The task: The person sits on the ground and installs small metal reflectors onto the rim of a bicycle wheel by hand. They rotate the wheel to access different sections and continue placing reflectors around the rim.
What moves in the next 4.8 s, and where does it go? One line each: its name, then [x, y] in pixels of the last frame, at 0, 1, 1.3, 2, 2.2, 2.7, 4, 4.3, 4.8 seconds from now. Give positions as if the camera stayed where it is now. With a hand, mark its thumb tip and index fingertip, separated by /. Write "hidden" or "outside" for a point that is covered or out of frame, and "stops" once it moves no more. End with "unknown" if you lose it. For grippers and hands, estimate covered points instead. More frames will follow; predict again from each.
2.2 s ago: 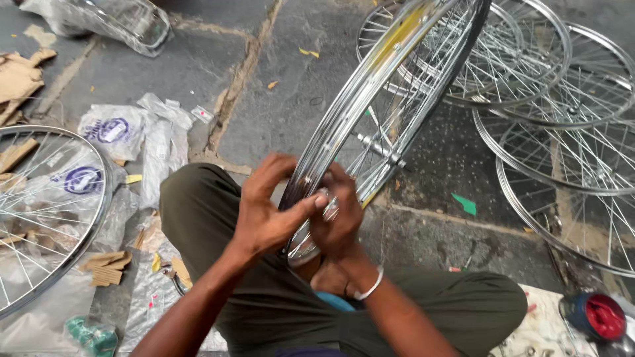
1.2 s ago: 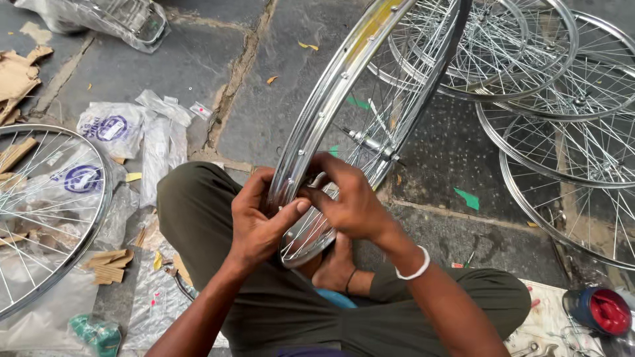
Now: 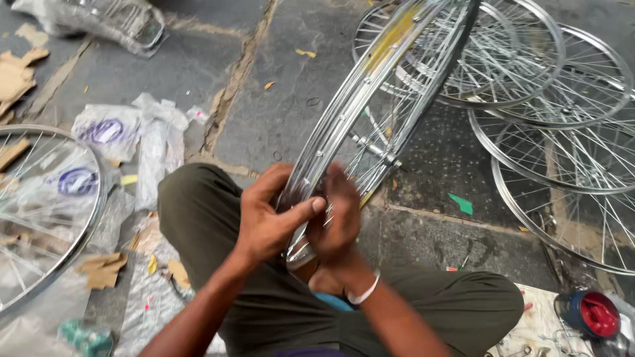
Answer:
chrome spoked bicycle wheel with yellow patch: [380, 127] [375, 117] [379, 121] [382, 123] [375, 118] [384, 123] [389, 116] [388, 129] [390, 117]
small round metal spoke wrench: hidden hidden hidden [333, 159] [330, 174] [322, 211] [331, 202] stops
left hand: [322, 202]/[313, 178] [314, 193]/[300, 184] [314, 195]/[301, 183] [324, 177]/[307, 158] [303, 201]/[280, 172] [319, 211]/[313, 186] [321, 211]/[311, 183] [323, 205]/[303, 177] [320, 199]/[300, 168]
right hand: [320, 184]/[337, 168] [329, 177]/[318, 153] [321, 190]/[317, 168] [327, 171]/[342, 148] [310, 202]/[303, 165] [311, 197]/[319, 178] [315, 202]/[327, 181] [314, 195]/[330, 177] [311, 185]/[328, 179]

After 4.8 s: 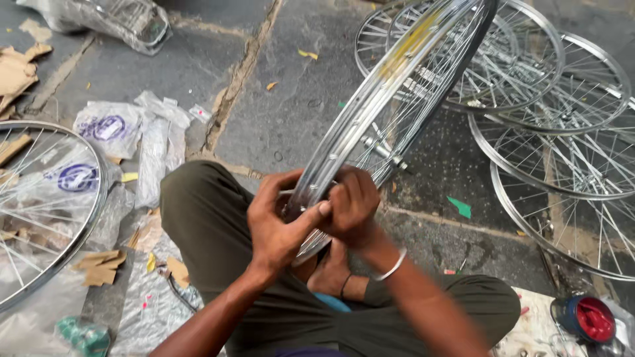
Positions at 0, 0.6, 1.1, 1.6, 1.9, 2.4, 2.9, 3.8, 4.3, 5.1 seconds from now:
chrome spoked bicycle wheel with yellow patch: [391, 127] [392, 129] [391, 132] [384, 127] [389, 129] [390, 130] [389, 136] [383, 138] stops
small round metal spoke wrench: [336, 205] [338, 200] [355, 179] [328, 194] [329, 203] [331, 218] [334, 207] [331, 204] [329, 202] [329, 212]
left hand: [322, 205]/[303, 174] [327, 213]/[310, 180] [339, 191]/[324, 155] [322, 208]/[307, 179] [327, 209]/[320, 183] [325, 208]/[316, 187] [327, 201]/[311, 188] [316, 193]/[302, 167] [323, 201]/[321, 171] [318, 189]/[301, 165]
right hand: [314, 191]/[330, 185] [315, 195]/[330, 174] [344, 193]/[368, 175] [307, 193]/[323, 169] [330, 197]/[338, 178] [317, 204]/[332, 185] [315, 191]/[332, 186] [315, 190]/[308, 165] [313, 187]/[324, 175] [320, 177]/[338, 165]

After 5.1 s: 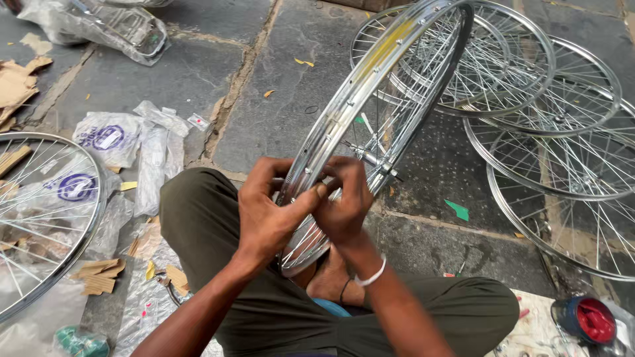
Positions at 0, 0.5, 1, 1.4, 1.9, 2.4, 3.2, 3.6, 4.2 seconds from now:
small round metal spoke wrench: [324, 211] [324, 218] [326, 218] [339, 185] [346, 163] [340, 190] hidden hidden [329, 215]
left hand: [313, 189]/[296, 166] [327, 210]/[323, 178] [327, 199]/[315, 169] [327, 194]/[313, 168] [335, 167]/[319, 142] [325, 200]/[311, 168] [328, 196]/[324, 170] [334, 201]/[331, 172] [333, 194]/[330, 171]
right hand: [315, 176]/[332, 165] [323, 191]/[337, 170] [319, 190]/[334, 168] [326, 182]/[333, 154] [347, 177]/[359, 166] [316, 180]/[337, 166] [324, 192]/[342, 168] [328, 189]/[347, 169] [325, 191]/[349, 169]

